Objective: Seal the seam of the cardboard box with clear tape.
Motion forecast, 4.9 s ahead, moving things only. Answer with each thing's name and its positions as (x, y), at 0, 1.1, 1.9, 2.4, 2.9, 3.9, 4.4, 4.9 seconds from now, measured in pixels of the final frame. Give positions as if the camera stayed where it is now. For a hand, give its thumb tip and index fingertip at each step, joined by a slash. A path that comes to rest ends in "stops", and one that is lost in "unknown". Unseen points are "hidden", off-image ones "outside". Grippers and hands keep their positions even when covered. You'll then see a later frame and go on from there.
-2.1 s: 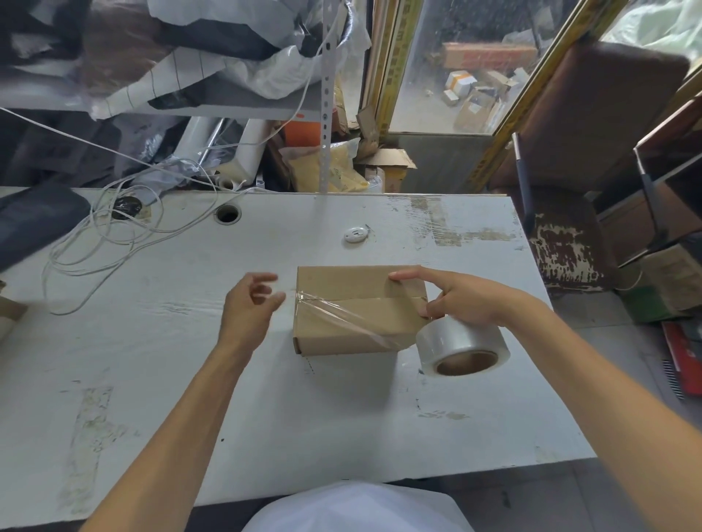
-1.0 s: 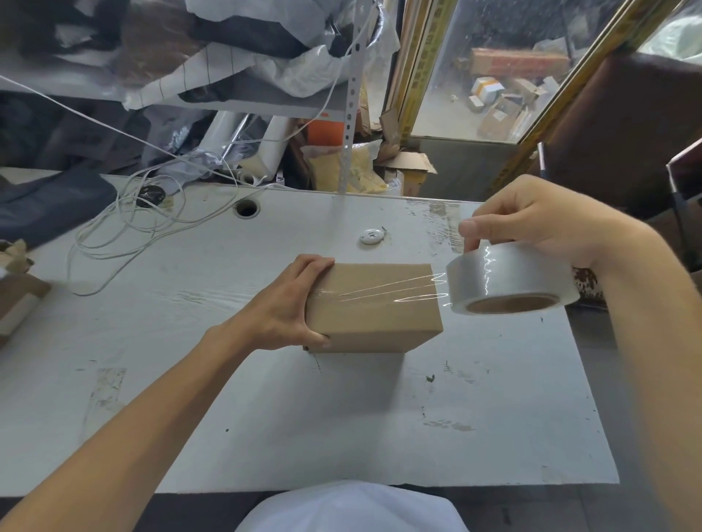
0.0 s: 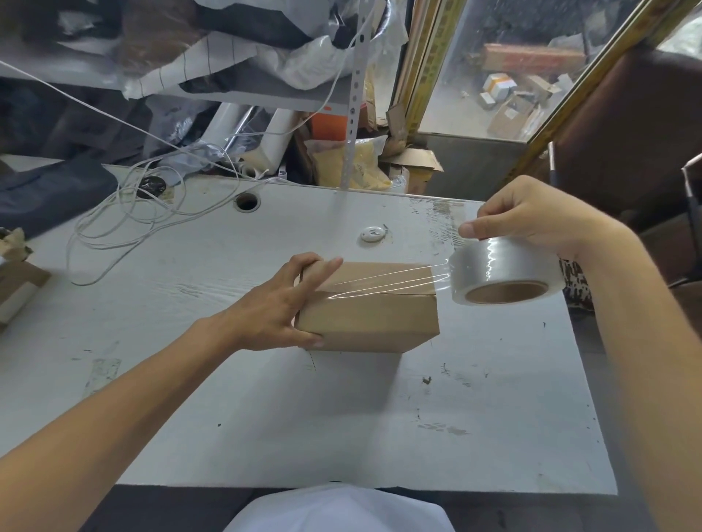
roll of clear tape: (506, 271) (513, 287) (485, 282) (488, 290) (485, 303) (481, 299) (478, 317) (486, 318)
left hand: (321, 342)/(338, 256) (335, 336)/(347, 263) (319, 336)/(343, 284) (315, 337)/(345, 289) (326, 324)/(340, 274) (392, 282)/(355, 262) (389, 286)/(396, 262) (430, 294)/(390, 277)
right hand: (455, 227)/(477, 248) (486, 272)/(473, 270) (476, 294)/(457, 271) (475, 300)/(455, 270) (469, 313)/(452, 287) (467, 312)/(450, 285) (471, 331)/(453, 302) (479, 334)/(463, 305)

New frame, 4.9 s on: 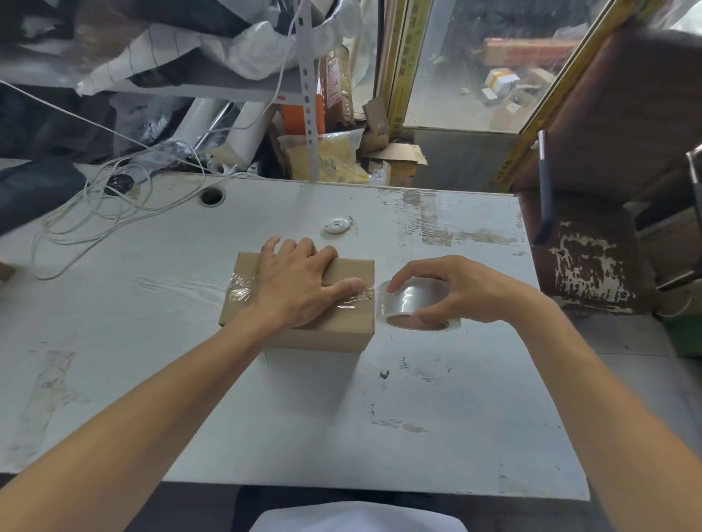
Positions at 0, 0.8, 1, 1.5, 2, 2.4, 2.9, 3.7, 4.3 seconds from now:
brown cardboard box: (301, 302) (307, 304) (307, 306) (303, 301) (250, 293) stops
roll of clear tape: (422, 304) (424, 311) (422, 313) (424, 312) (382, 306) (381, 309) (357, 320) stops
small white oval cutter: (337, 225) (337, 225) (337, 225) (337, 225) (337, 225) (337, 225) (337, 225) (354, 213) (367, 280)
left hand: (362, 279)/(332, 264) (325, 259)/(306, 247) (285, 240)/(271, 265) (402, 301)/(390, 276) (348, 328)/(331, 284) (339, 319)/(326, 285) (322, 341)/(320, 251) (324, 336)/(319, 253) (328, 337)/(319, 251)
right hand: (408, 320)/(391, 289) (413, 327)/(397, 297) (409, 328)/(394, 297) (410, 326)/(395, 300) (370, 320)/(353, 290) (368, 328)/(361, 294) (350, 292)/(346, 272) (350, 213)/(352, 209) (371, 274)/(363, 278)

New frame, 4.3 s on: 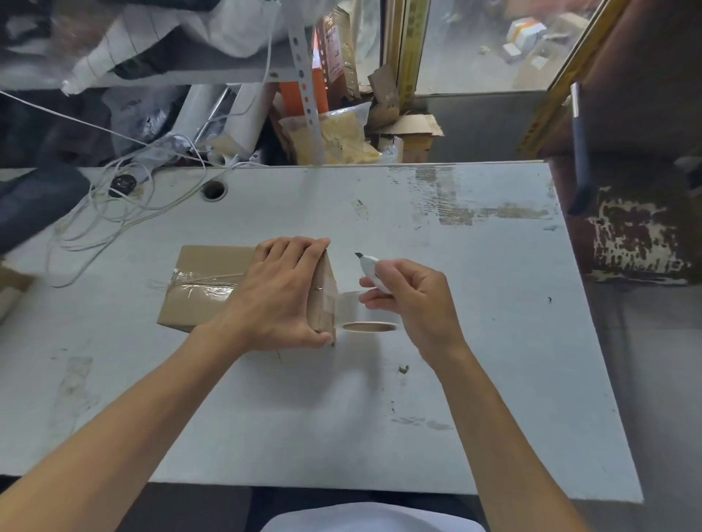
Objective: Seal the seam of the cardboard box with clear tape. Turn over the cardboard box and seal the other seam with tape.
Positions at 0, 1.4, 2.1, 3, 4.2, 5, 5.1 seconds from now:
brown cardboard box: (250, 292) (254, 295) (248, 294) (249, 295) (246, 309) (242, 309) (237, 313)
small white oval cutter: (374, 273) (370, 320) hidden (354, 281) (352, 289) (315, 291) (311, 295)
left hand: (335, 338)/(321, 244) (336, 338)/(322, 244) (332, 333)/(321, 243) (332, 333)/(322, 242) (336, 322)/(307, 216) (170, 270)/(180, 251) (186, 304)/(187, 267)
right hand: (379, 266)/(370, 271) (374, 311)/(380, 302) (321, 283)/(339, 291) (321, 276)/(348, 283) (308, 294)/(316, 260) (282, 294)/(299, 272) (276, 300)/(300, 280)

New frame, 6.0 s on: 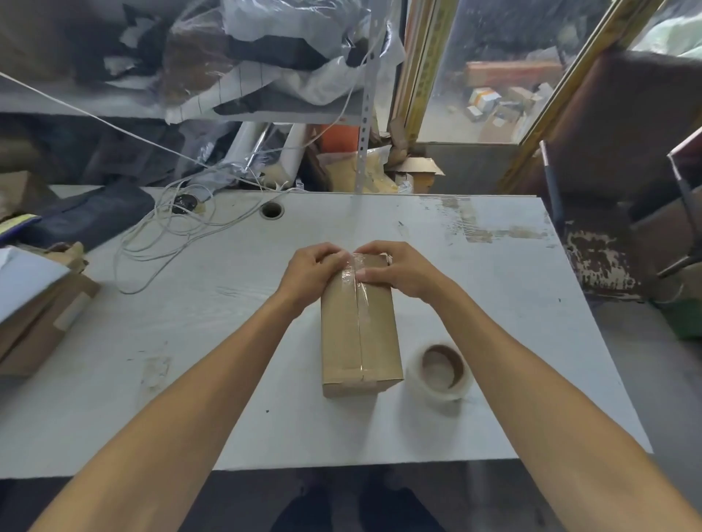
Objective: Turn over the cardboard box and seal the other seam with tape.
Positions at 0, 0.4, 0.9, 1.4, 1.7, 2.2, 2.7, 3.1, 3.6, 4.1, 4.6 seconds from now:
brown cardboard box: (360, 326) (359, 326) (360, 326) (386, 331) (366, 328) (387, 332) (387, 333) (385, 323) (384, 313) stops
roll of clear tape: (440, 371) (440, 371) (440, 371) (440, 371) (440, 371) (442, 372) (476, 312) (450, 281) (442, 248) (455, 244) (454, 257)
small white oval cutter: (387, 259) (404, 268) (424, 280) (443, 291) (450, 302) (452, 326) (452, 326) (452, 326) (452, 326) (452, 326) hidden
left hand: (347, 256)/(351, 260) (355, 274)/(354, 261) (355, 270)/(351, 254) (375, 281)/(353, 248) (365, 289)/(344, 250) (402, 328)/(365, 266) (405, 329)/(364, 268) (406, 325)/(368, 266) (423, 274)/(407, 234) (402, 233)/(413, 213) (413, 241)/(420, 229)
right hand: (355, 273)/(355, 257) (359, 268)/(357, 259) (367, 257)/(360, 259) (434, 283)/(430, 266) (452, 310)/(446, 280) (451, 361)/(458, 328) (497, 297)/(504, 288) (474, 270)/(489, 265) (457, 241)/(472, 224) (465, 238)/(466, 242) (461, 243)/(460, 243)

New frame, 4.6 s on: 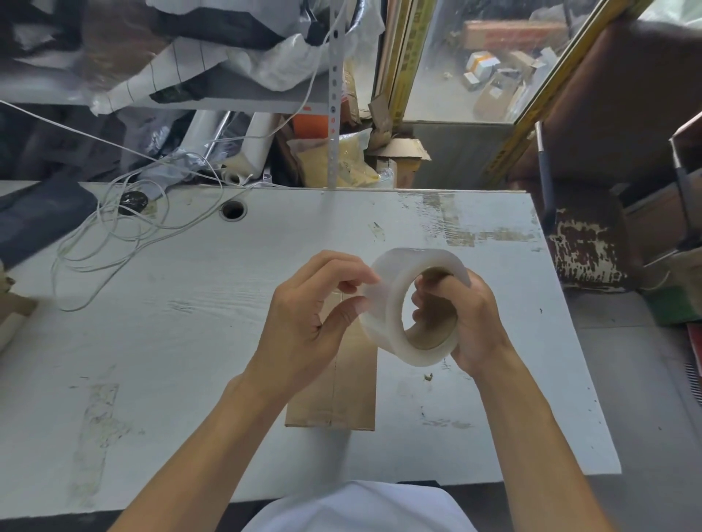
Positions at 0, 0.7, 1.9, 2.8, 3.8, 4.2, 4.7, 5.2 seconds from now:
roll of clear tape: (415, 305) (405, 303) (393, 309) (405, 322) (407, 305) (399, 302) (397, 314) (404, 301)
left hand: (364, 291)/(372, 278) (357, 290)/(365, 269) (340, 290)/(347, 269) (345, 289)/(352, 299) (353, 276)/(360, 277) (347, 275)/(357, 257) (342, 274)/(349, 285) (363, 266)/(370, 220)
right hand: (425, 287)/(424, 286) (416, 288)/(426, 290) (399, 273)/(364, 244) (417, 271)/(390, 252) (419, 255)/(399, 234) (422, 251)/(404, 226) (416, 264)/(397, 241) (421, 253)/(402, 229)

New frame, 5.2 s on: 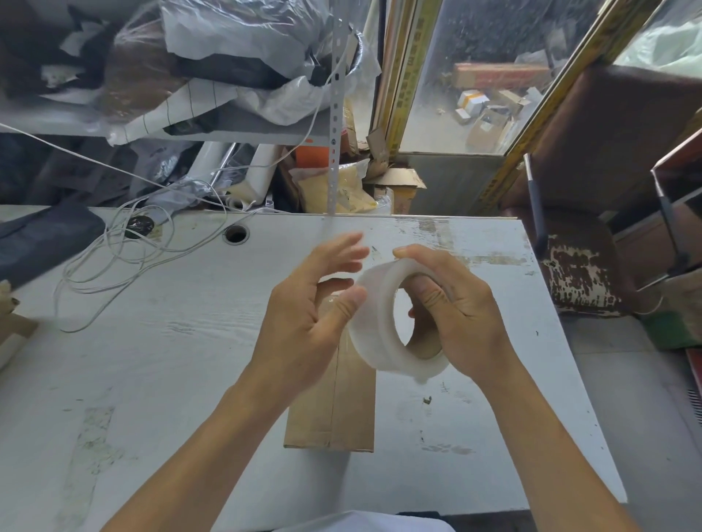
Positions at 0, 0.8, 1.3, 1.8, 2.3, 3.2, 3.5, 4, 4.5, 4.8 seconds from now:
roll of clear tape: (401, 318) (397, 321) (396, 319) (374, 345) (402, 313) (415, 301) (408, 291) (420, 297) (432, 309) (427, 314)
left hand: (363, 284)/(369, 241) (352, 287)/(358, 291) (336, 262)/(345, 268) (325, 263)/(334, 270) (310, 259)/(317, 265) (339, 275)/(336, 260) (328, 286)/(327, 281) (291, 266)/(289, 264) (294, 282)/(294, 283) (292, 283)/(294, 284)
right hand: (417, 273)/(399, 251) (405, 281)/(384, 263) (411, 283)/(396, 265) (348, 330)/(361, 260) (385, 298)/(379, 240) (386, 324)/(382, 216) (381, 316)/(372, 215) (389, 307)/(383, 229) (392, 288)/(401, 278) (394, 286)/(403, 294)

